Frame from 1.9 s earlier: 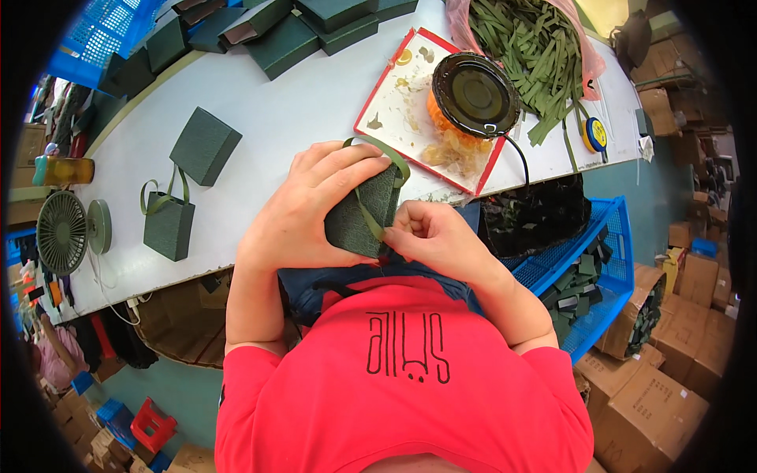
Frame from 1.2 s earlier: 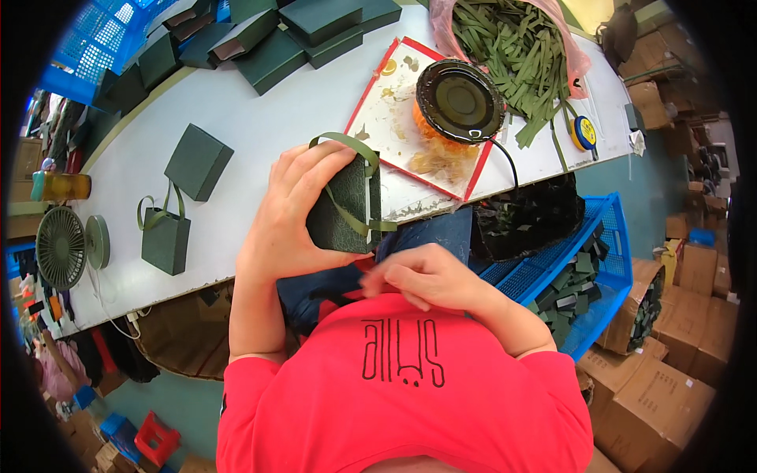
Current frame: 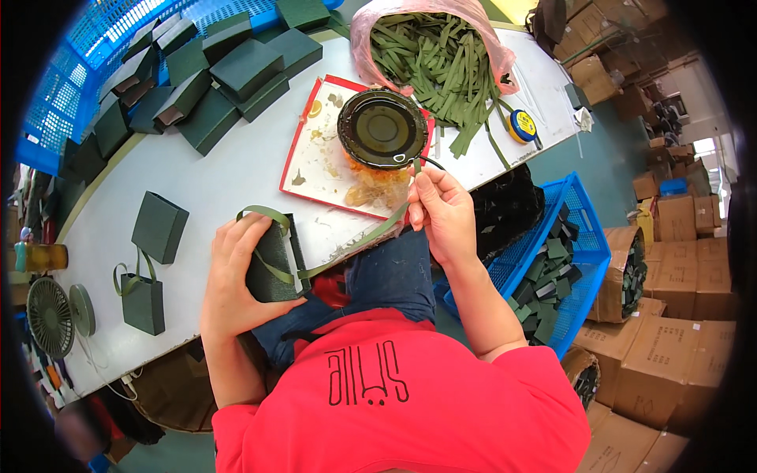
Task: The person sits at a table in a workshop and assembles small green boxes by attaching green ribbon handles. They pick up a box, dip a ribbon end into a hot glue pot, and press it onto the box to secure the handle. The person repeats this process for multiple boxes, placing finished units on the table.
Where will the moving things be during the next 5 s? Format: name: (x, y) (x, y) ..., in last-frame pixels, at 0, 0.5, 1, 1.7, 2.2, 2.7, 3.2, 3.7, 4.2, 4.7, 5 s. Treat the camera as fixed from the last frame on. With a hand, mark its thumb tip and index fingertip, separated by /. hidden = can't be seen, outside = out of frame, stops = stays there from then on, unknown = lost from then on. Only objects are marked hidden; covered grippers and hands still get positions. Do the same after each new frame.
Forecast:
small dark green box: (276, 260) (285, 258) (282, 260) (297, 279) (307, 281) (294, 279) (305, 291) (138, 298) (129, 323) stops
small dark green box: (160, 227) (160, 227) (160, 227) (160, 227) (160, 227) (160, 227) (160, 227) (160, 227) (160, 227) (202, 191) (228, 196)
green ribbon strip: (373, 234) (374, 240) (378, 244) (366, 294) (347, 288) (355, 273) (253, 253) (169, 231) (127, 246) stops
left hand: (292, 298)/(266, 222) (302, 294)/(280, 221) (302, 295)/(279, 221) (317, 314)/(300, 225) (317, 306)/(317, 232) (314, 311)/(299, 225) (321, 319)/(315, 242) (179, 293)/(121, 267) (156, 234)/(127, 234) (242, 201)/(203, 170) (262, 222)/(242, 176)
right hand: (424, 175)/(411, 177) (410, 166)/(404, 180) (413, 172)/(412, 185) (332, 247)/(341, 256) (332, 252)/(341, 263) (350, 224)/(338, 239) (337, 256)/(334, 262) (385, 213)/(373, 210) (485, 139)/(488, 130) (467, 132)/(471, 120) (480, 125)/(485, 113)

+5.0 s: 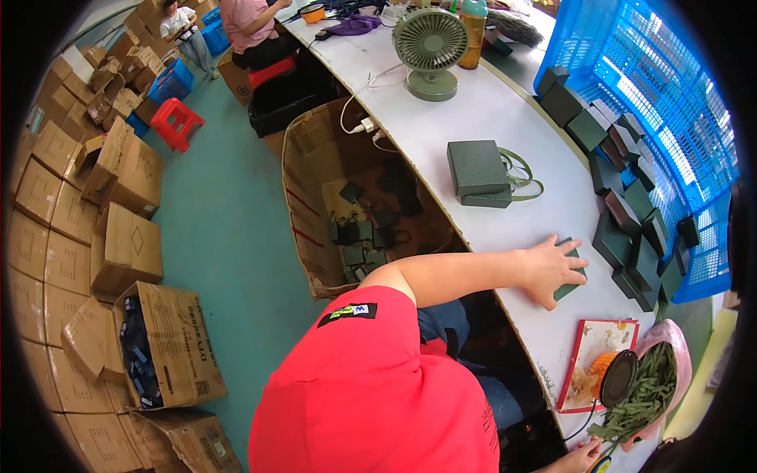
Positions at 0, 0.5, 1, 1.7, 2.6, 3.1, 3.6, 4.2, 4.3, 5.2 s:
small dark green box: (567, 270) (565, 275) (564, 296) (554, 290) (551, 290) (550, 290) (550, 291) (550, 293) (550, 293) (555, 304)
green ribbon strip: hidden hidden hidden hidden (596, 428) outside (566, 412) (563, 411) (563, 411) (571, 409)
left hand: (552, 303)/(583, 281) (544, 314)/(579, 284) (541, 318)/(577, 281) (536, 312)/(577, 275) (532, 307)/(575, 272) (531, 306)/(574, 272) (531, 309)/(575, 273) (532, 309)/(575, 275) (532, 309)/(576, 275) (534, 326)/(582, 291)
right hand: (603, 438)/(609, 439) (600, 424)/(603, 422) (592, 435)/(595, 431) (601, 434)/(606, 431) (598, 423)/(601, 423) outside (592, 410)/(585, 407) (595, 402)/(586, 408) (595, 402)/(586, 409) (587, 411)/(580, 415)

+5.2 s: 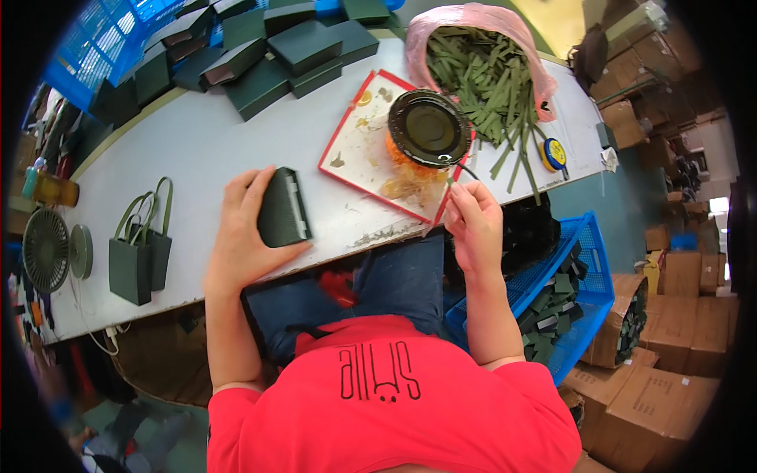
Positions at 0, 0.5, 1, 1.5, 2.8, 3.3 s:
small dark green box: (283, 209) (324, 243) (328, 249) (320, 247) (290, 250) (324, 250)
green ribbon strip: (439, 210) (348, 267) (349, 277) (351, 271) (385, 242) (390, 242)
left hand: (300, 244)/(274, 169) (333, 286)/(331, 188) (332, 289)/(340, 196) (326, 282)/(330, 197) (302, 290)/(286, 207) (328, 291)/(329, 205)
right hand: (454, 187)/(456, 197) (352, 268)/(363, 276) (350, 274)/(360, 281) (355, 259)/(349, 272) (461, 204)/(447, 197) (452, 172)/(440, 181)

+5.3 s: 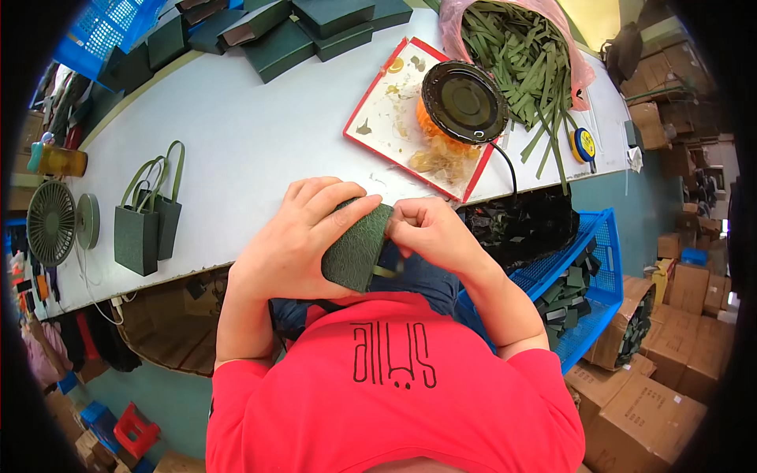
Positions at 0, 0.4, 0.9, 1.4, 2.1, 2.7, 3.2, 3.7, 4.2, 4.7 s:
small dark green box: (356, 245) (356, 246) (348, 240) (364, 249) (343, 245) (342, 244) (286, 199) (250, 176) (209, 181) (264, 185)
green ribbon strip: (396, 268) (385, 269) (409, 247) (389, 269) (413, 245) (416, 244) (387, 187) (215, 121) (165, 139) hidden
left hand: (353, 280)/(376, 198) (353, 280)/(375, 197) (351, 277)/(366, 193) (356, 280)/(382, 205) (346, 279)/(361, 200) (347, 280)/(357, 196) (301, 238)/(272, 152) (221, 175)/(213, 162) (220, 186)/(202, 207) (286, 214)/(267, 153)
right hand: (383, 224)/(391, 241) (383, 218)/(384, 236) (422, 197)/(409, 194) (380, 222)/(387, 232) (439, 196)/(425, 195) (418, 249)/(430, 227) (574, 191)/(569, 187) (578, 187)/(579, 185) (563, 187)/(561, 191) (551, 216)/(549, 211)

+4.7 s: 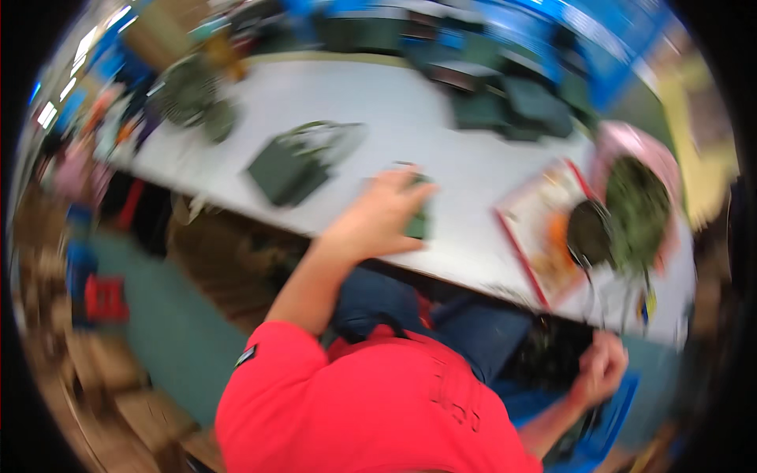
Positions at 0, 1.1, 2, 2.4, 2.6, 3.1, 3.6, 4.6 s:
small dark green box: (414, 210) (460, 239) (460, 240) (464, 247) (472, 267) (474, 277) (474, 283) (432, 251)
green ribbon strip: hidden (460, 234) (458, 238) (461, 247) (470, 263) (473, 274) (471, 286) (424, 243)
green ribbon strip: hidden (559, 309) (558, 299) (564, 303) (508, 301) (483, 305) (472, 320) (513, 294)
left hand: (416, 242)/(432, 188) (447, 273)/(474, 221) (447, 274)/(471, 221) (451, 285)/(478, 227) (453, 306)/(493, 246) (453, 315)/(497, 257) (451, 313)/(497, 265) (420, 293)/(447, 230)
right hand: (601, 346)/(601, 342) (575, 294)/(567, 292) (582, 270)/(576, 279) (562, 293)/(557, 298) (505, 305)/(501, 312) (474, 305)/(476, 318) (469, 304)/(466, 316) (562, 304)/(557, 283)

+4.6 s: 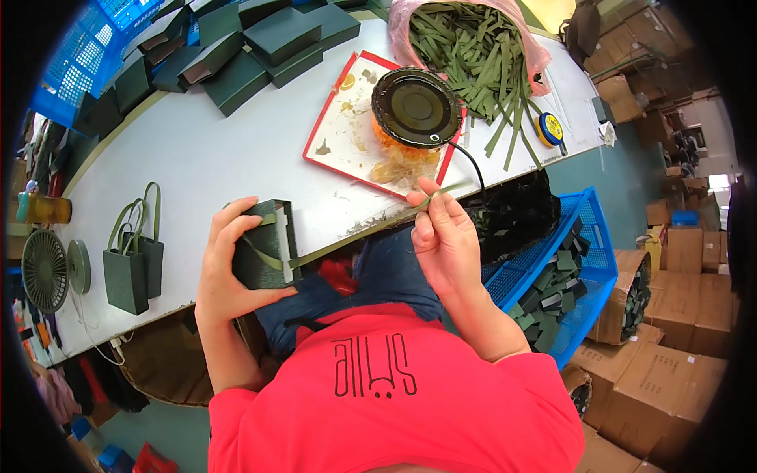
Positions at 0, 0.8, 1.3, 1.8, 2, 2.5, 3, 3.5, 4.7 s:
small dark green box: (265, 246) (298, 240) (296, 239) (311, 252) (312, 256) (319, 263) (303, 254) (302, 255) (212, 225)
green ribbon strip: (252, 245) (289, 241) (288, 239) (304, 250) (307, 254) (316, 262) (289, 242) (288, 243) (210, 229)
green ribbon strip: (361, 233) (373, 220) (375, 222) (361, 279) (364, 290) (353, 279) (360, 258) (373, 255) (272, 187)
left hand: (290, 287)/(259, 219) (313, 284)/(294, 213) (312, 284)/(294, 213) (326, 296)/(315, 219) (327, 300)/(318, 221) (326, 302)/(325, 232) (319, 298)/(305, 212) (318, 302)/(305, 213) (247, 256)/(188, 193)
right hand: (442, 196)/(422, 179) (437, 150)/(425, 162) (436, 149)/(429, 164) (373, 223)/(373, 236) (352, 231)/(357, 244) (346, 235)/(359, 251) (365, 242)/(364, 221) (380, 225)/(381, 223) (395, 219)/(388, 213)

